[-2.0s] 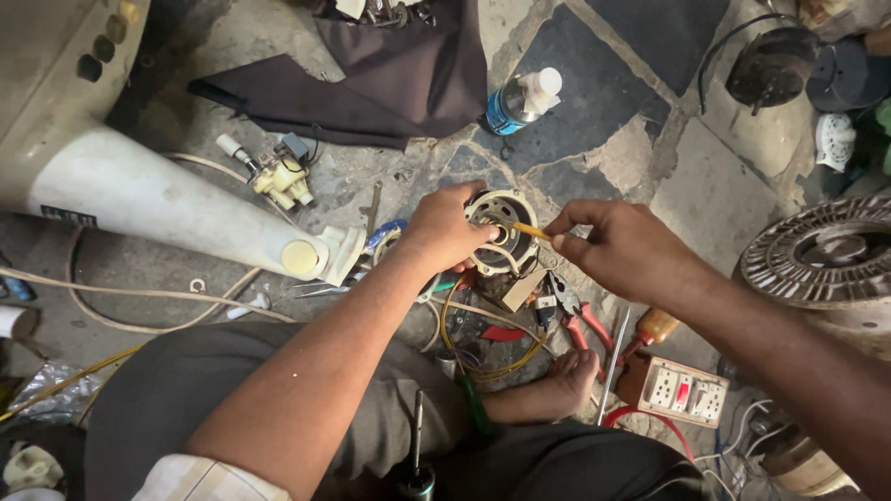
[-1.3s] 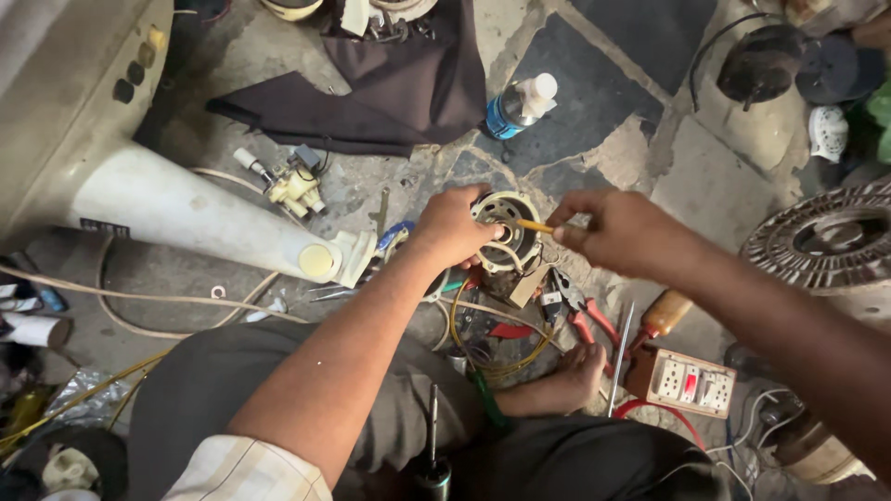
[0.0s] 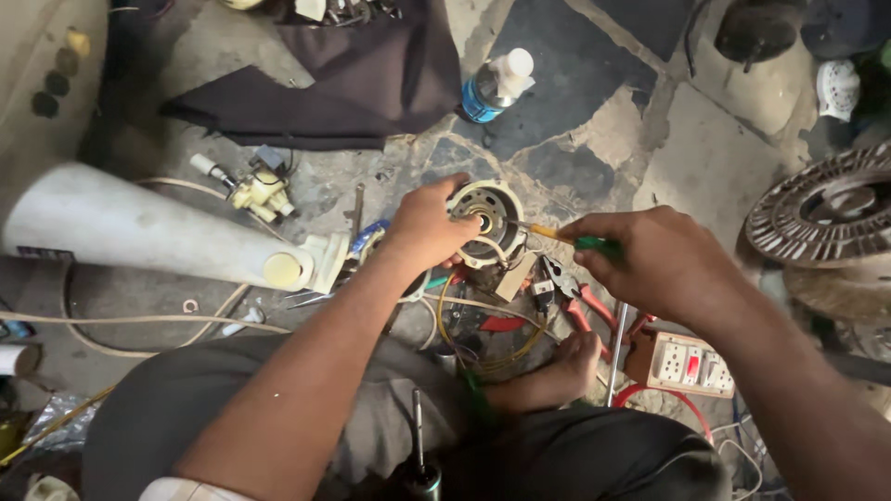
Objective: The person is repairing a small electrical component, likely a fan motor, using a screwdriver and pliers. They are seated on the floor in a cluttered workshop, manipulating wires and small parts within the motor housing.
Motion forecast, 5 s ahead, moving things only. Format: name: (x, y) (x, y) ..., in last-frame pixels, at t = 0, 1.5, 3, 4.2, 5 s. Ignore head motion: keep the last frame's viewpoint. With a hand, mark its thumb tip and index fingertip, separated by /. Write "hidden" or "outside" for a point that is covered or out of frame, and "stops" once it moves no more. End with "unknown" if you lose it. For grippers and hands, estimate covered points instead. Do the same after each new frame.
green-handled screwdriver with yellow shaft: (579, 241) (564, 246) (570, 207) (566, 204) (569, 197)
round cream motor housing: (483, 223) (472, 215) (468, 209) (465, 211) (468, 203)
left hand: (475, 221)/(466, 176) (483, 206)/(452, 175) (478, 202)/(458, 185) (470, 205)/(464, 197) (478, 197)/(467, 190)
right hand: (574, 259)/(566, 239) (570, 266)/(551, 246) (568, 220)/(555, 203) (570, 220)/(552, 208) (574, 219)/(556, 195)

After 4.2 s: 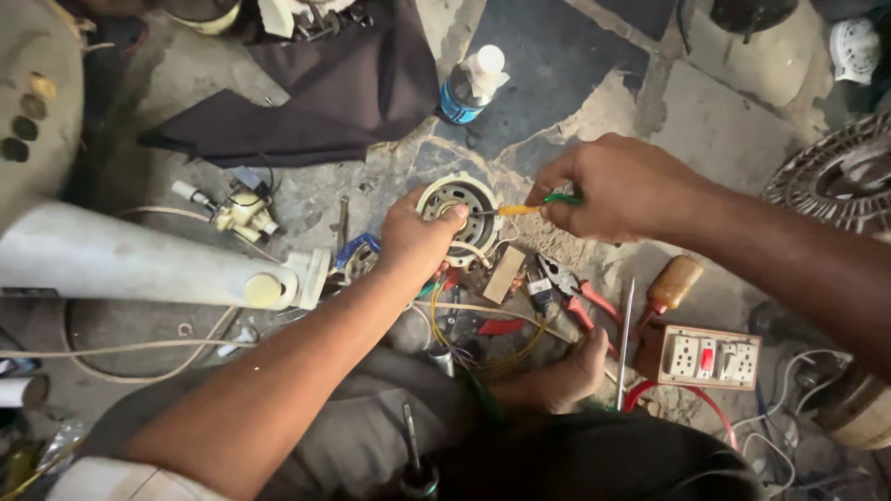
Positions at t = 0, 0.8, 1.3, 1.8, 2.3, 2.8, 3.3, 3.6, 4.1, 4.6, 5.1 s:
green-handled screwdriver with yellow shaft: (551, 203) (553, 197) (614, 236) (579, 266) (545, 267) (618, 168) (599, 172) (575, 175) (573, 179) (568, 185) (556, 188)
left hand: (461, 212)/(457, 203) (468, 203)/(458, 196) (456, 205)/(450, 193) (453, 208)/(451, 198) (458, 213)/(448, 188) (455, 209)/(445, 185) (454, 209)/(451, 194) (456, 208)/(452, 190) (456, 208)/(448, 187) (457, 209)/(431, 156) (467, 239)/(460, 198)
right hand: (555, 220)/(539, 208) (559, 219)/(541, 195) (634, 266)/(640, 233) (604, 301)/(611, 273) (576, 303)/(568, 270) (695, 150)/(668, 141) (714, 132)/(627, 165) (681, 130)/(600, 161) (677, 139)/(595, 169) (659, 149)/(593, 162) (666, 146)/(598, 161)

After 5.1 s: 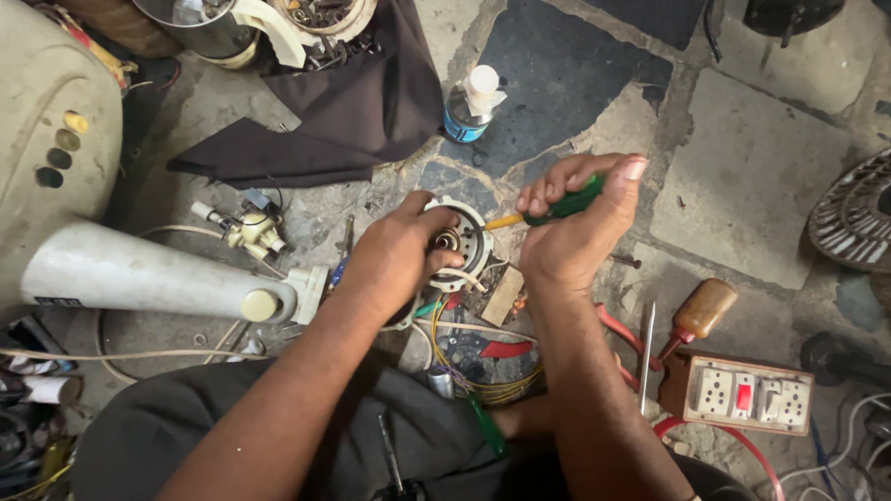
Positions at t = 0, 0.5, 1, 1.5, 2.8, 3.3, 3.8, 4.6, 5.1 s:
green-handled screwdriver with yellow shaft: (540, 213) (540, 213) (533, 204) (512, 208) (536, 196) (537, 193) (523, 205) (529, 192) (515, 195)
left hand: (460, 261)/(454, 220) (460, 247)/(446, 221) (460, 248)/(447, 224) (468, 245)/(453, 209) (431, 221)/(440, 208) (463, 246)/(452, 230) (469, 250)/(455, 234) (469, 246)/(456, 235) (474, 240)/(465, 219)
right hand: (651, 170)/(586, 185) (654, 170)/(589, 184) (645, 155)/(578, 172) (584, 159)/(539, 185) (648, 135)/(583, 159) (646, 131)/(579, 158) (587, 161)/(541, 186) (629, 125)/(567, 157) (592, 134)/(544, 162)

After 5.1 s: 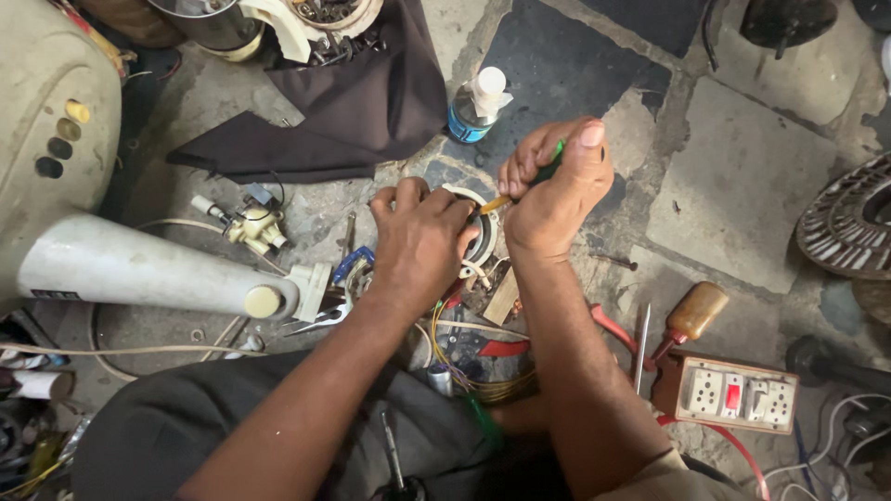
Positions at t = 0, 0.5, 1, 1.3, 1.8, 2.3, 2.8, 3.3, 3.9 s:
green-handled screwdriver with yellow shaft: (522, 189) (513, 187) (527, 179) (525, 183) (533, 179) (520, 184) (386, 116) (377, 115) (282, 91)
red-handled pliers: (601, 317) (601, 317) (597, 309) (600, 314) (809, 175) outside (610, 265) (588, 255) (587, 265)
round cream motor housing: (459, 230) (465, 228) (472, 222) (478, 224) (482, 223) (477, 225) (454, 221) stops
left hand: (477, 235)/(469, 214) (490, 218)/(483, 208) (489, 216)/(482, 214) (494, 216)/(482, 217) (501, 214)/(488, 214) (492, 216)/(483, 213) (434, 180)/(419, 167) (434, 177)/(419, 160) (383, 151)/(355, 128)
right hand: (601, 130)/(551, 158) (580, 128)/(538, 160) (579, 325)/(592, 275) (596, 331)/(605, 296) (759, 191)/(761, 160) (878, 109)/outside (588, 252)/(604, 226) (578, 259)/(592, 236) (569, 269)/(591, 234)

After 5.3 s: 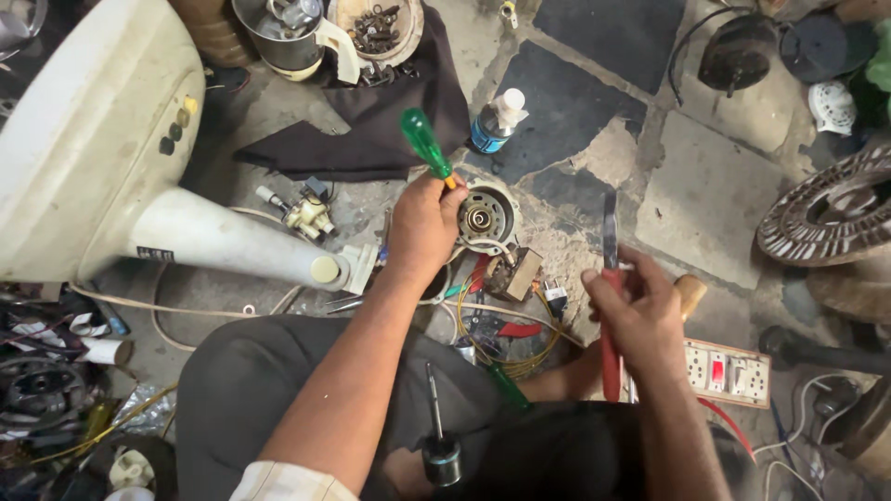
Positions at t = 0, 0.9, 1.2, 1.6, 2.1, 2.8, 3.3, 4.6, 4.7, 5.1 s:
green-handled screwdriver with yellow shaft: (437, 161) (447, 168) (452, 172) (452, 179) (445, 167) (452, 184) (390, 157) (551, 308) (556, 303) (570, 329)
red-handled pliers: (611, 283) (579, 118) (562, 98) (530, 191) (602, 227) (511, 197) (580, 281) (587, 261) (604, 263) (555, 312)
left hand: (462, 189)/(457, 182) (470, 195)/(463, 187) (471, 197)/(464, 190) (469, 198)/(465, 193) (470, 191)/(464, 184) (475, 204)/(471, 198) (425, 174)/(426, 168) (536, 297)/(553, 264) (541, 293)/(555, 267) (550, 324)/(571, 289)
right hand: (589, 279)/(611, 250) (539, 144)/(566, 10) (537, 120)/(554, 20) (531, 202)/(509, 147) (588, 259)/(604, 161) (537, 196)/(505, 132) (573, 259)/(572, 243) (576, 263)/(576, 238) (587, 271)/(584, 258) (538, 365)/(549, 329)

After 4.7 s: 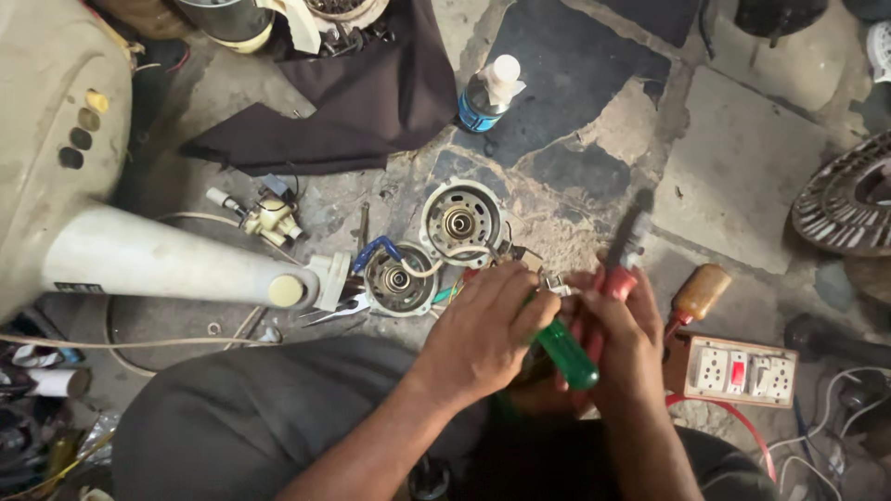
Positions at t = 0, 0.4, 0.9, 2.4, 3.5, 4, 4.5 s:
green-handled screwdriver with yellow shaft: (553, 338) (568, 376) (567, 280) (519, 244) (509, 279) (497, 278) (498, 277)
red-handled pliers: (613, 285) (552, 345) (479, 416) stops
round cream motor housing: (462, 221) (462, 221) (462, 221) (450, 229) (448, 226) stops
left hand: (536, 321)/(551, 297) (544, 365)/(570, 326) (482, 291)/(426, 199) (478, 275)/(429, 208) (479, 274)/(430, 241) (478, 273)/(426, 234) (473, 270)/(482, 256)
right hand: (593, 290)/(590, 268) (532, 395)/(547, 347) (598, 300)/(601, 276) (527, 242)/(544, 225) (513, 277)/(543, 282) (502, 269)/(526, 286) (493, 297)/(534, 274)

